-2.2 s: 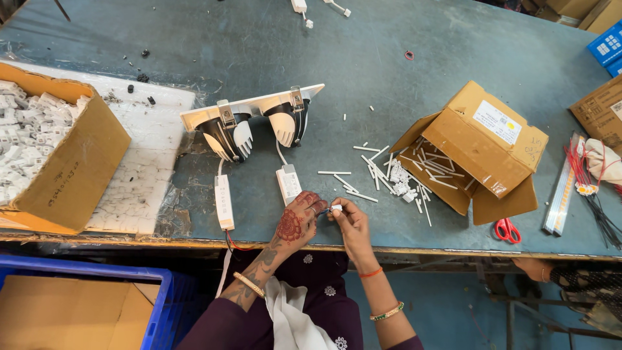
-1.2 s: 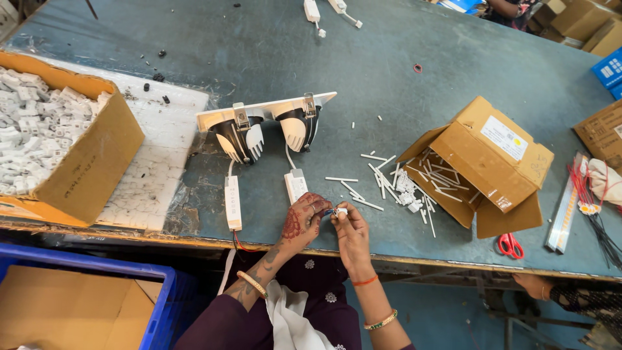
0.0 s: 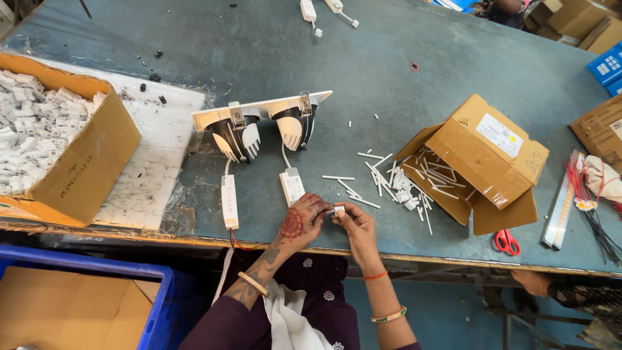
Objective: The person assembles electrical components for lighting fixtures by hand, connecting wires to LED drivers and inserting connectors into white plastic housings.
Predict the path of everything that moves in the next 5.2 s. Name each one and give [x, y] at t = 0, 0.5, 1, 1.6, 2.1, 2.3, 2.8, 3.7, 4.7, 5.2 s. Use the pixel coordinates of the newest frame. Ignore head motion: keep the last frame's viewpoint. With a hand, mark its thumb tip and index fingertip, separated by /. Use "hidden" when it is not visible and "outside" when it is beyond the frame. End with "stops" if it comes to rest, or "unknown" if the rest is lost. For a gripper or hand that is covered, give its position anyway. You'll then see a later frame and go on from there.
white and grey LED driver with wires: [292, 186] [292, 184] [291, 185] [283, 176] [329, 173] stops
white LED driver with wires: [229, 201] [229, 201] [229, 201] [229, 201] [229, 201] [229, 201] [232, 197] [267, 178] [269, 180] [268, 183]
small white wire connector: [339, 210] [337, 211] [336, 210] [336, 198] [380, 168] stops
thin white wire sleeve: hidden hidden hidden hidden hidden hidden [371, 192] [338, 193] [339, 200] [335, 201]
left hand: [325, 214]/[329, 208] [319, 214]/[329, 207] [324, 213]/[329, 208] [324, 200]/[321, 195] [209, 274]/[234, 255] [218, 269]/[242, 253] [247, 248]/[258, 239] [309, 197]/[319, 185] [310, 200]/[317, 194] [311, 207]/[318, 198]
right hand: [340, 213]/[336, 206] [337, 213]/[335, 207] [336, 212]/[333, 206] [377, 207]/[376, 201] [357, 189]/[358, 185] [354, 189]/[357, 188] [373, 200]/[375, 192] [341, 198]/[335, 190] [326, 199]/[325, 195] [327, 201]/[327, 198]

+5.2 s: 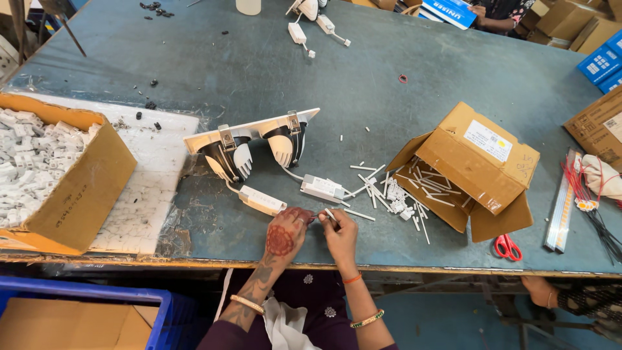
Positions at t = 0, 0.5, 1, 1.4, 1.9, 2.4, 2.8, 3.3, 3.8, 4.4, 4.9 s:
thin white wire sleeve: [329, 215] [330, 218] [331, 217] [330, 215] [332, 215] [327, 217] [321, 216] [322, 214] [321, 220] [318, 219] [308, 215]
left hand: [305, 223]/[311, 214] [301, 218]/[311, 209] [309, 222]/[313, 215] [305, 224]/[314, 216] [306, 225]/[315, 215] [304, 219]/[310, 210] [304, 218]/[311, 210] [303, 223]/[314, 212] [303, 226]/[316, 217] [289, 219]/[300, 214] [274, 212]/[284, 195]
right hand: [321, 216]/[321, 213] [319, 217]/[318, 214] [318, 217]/[318, 214] [319, 216]/[319, 215] [322, 215]/[322, 216] [331, 219]/[325, 212] [326, 218]/[321, 212] [328, 215]/[321, 214] [327, 217]/[324, 216] [321, 220]/[322, 216] [305, 216]/[309, 214]

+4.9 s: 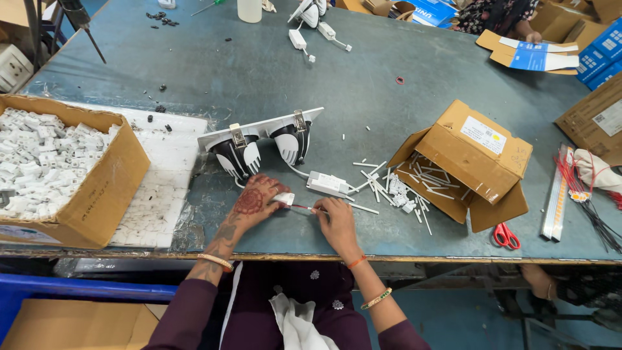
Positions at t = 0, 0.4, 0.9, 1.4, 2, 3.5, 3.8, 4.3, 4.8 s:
thin white wire sleeve: [316, 209] [300, 201] hidden hidden [306, 212] hidden hidden hidden hidden
small white wire connector: hidden hidden hidden hidden [402, 199] hidden hidden [334, 204] [325, 206]
left hand: [282, 208]/[291, 191] [289, 192]/[290, 186] [291, 184]/[284, 184] [289, 185]/[284, 184] [289, 193]/[289, 188] [308, 205]/[310, 201] [306, 203]/[307, 198] [304, 208]/[310, 201] [305, 209]/[312, 201]
right hand: [313, 210]/[316, 208] [301, 204]/[302, 203] [302, 204]/[299, 203] [300, 205]/[300, 203] [396, 202]/[401, 192] [317, 206]/[316, 202] [320, 207]/[319, 201] [333, 208]/[329, 200] [326, 208]/[323, 198]

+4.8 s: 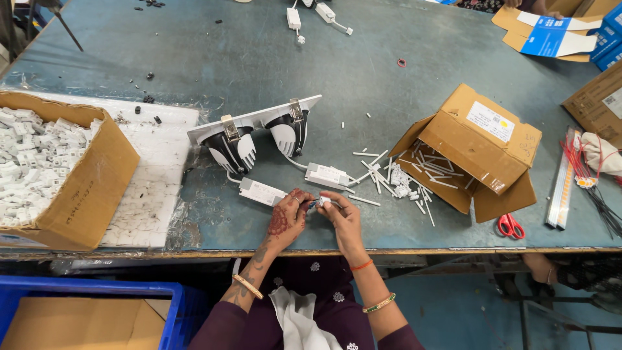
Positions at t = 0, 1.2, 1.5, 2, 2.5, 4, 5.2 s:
twin-head white and black spotlight fixture: [257, 132] [257, 132] [257, 132] [257, 132] [257, 132] [257, 132] [246, 100]
white and grey LED driver with wires: [327, 176] [327, 176] [327, 176] [327, 176] [327, 176] [327, 176] [289, 147]
white LED driver with wires: [262, 192] [260, 193] [262, 194] [260, 194] [260, 193] [272, 201] [247, 191]
thin white wire sleeve: hidden hidden hidden hidden hidden [299, 217] [258, 230]
small white wire connector: [325, 201] [320, 203] [322, 205] [321, 204] [322, 208] [320, 224] [270, 252]
left hand: [303, 206]/[311, 197] [306, 202]/[308, 199] [306, 206]/[308, 200] [305, 208]/[307, 203] [307, 210]/[309, 205] [261, 167]/[261, 154] [219, 125]/[213, 128]
right hand: [326, 203]/[322, 193] [317, 206]/[316, 197] [321, 209]/[320, 199] [325, 206]/[320, 198] [322, 208]/[317, 202] [418, 201]/[418, 198] [399, 202]/[401, 199]

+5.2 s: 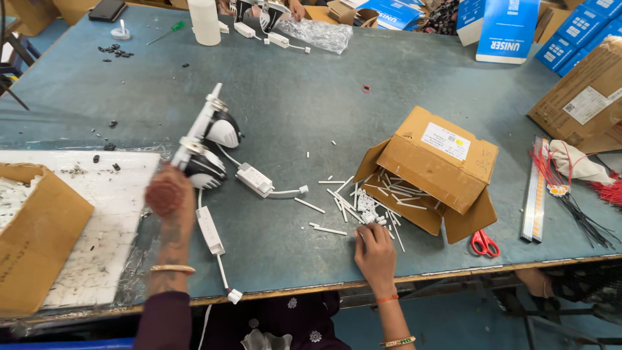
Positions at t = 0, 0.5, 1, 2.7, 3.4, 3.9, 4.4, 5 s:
twin-head white and black spotlight fixture: [206, 138] [223, 130] [262, 51] stops
white and grey LED driver with wires: [255, 180] [256, 170] [286, 82] stops
white LED driver with wires: [210, 230] [233, 155] [252, 95] stops
small white wire connector: [303, 190] [292, 197] [310, 97] stops
thin white wire sleeve: [223, 272] [238, 185] [250, 117] stops
small white wire connector: [234, 296] [244, 202] [251, 129] stops
twin-head white and black spotlight fixture: hidden hidden hidden outside outside [225, 216] [228, 168] [225, 174]
left hand: [171, 168]/[165, 171] [212, 156]/[205, 148] [248, 126]/[247, 93] outside outside [187, 203]/[205, 191] [218, 154]/[226, 147] [270, 273]/[279, 258]

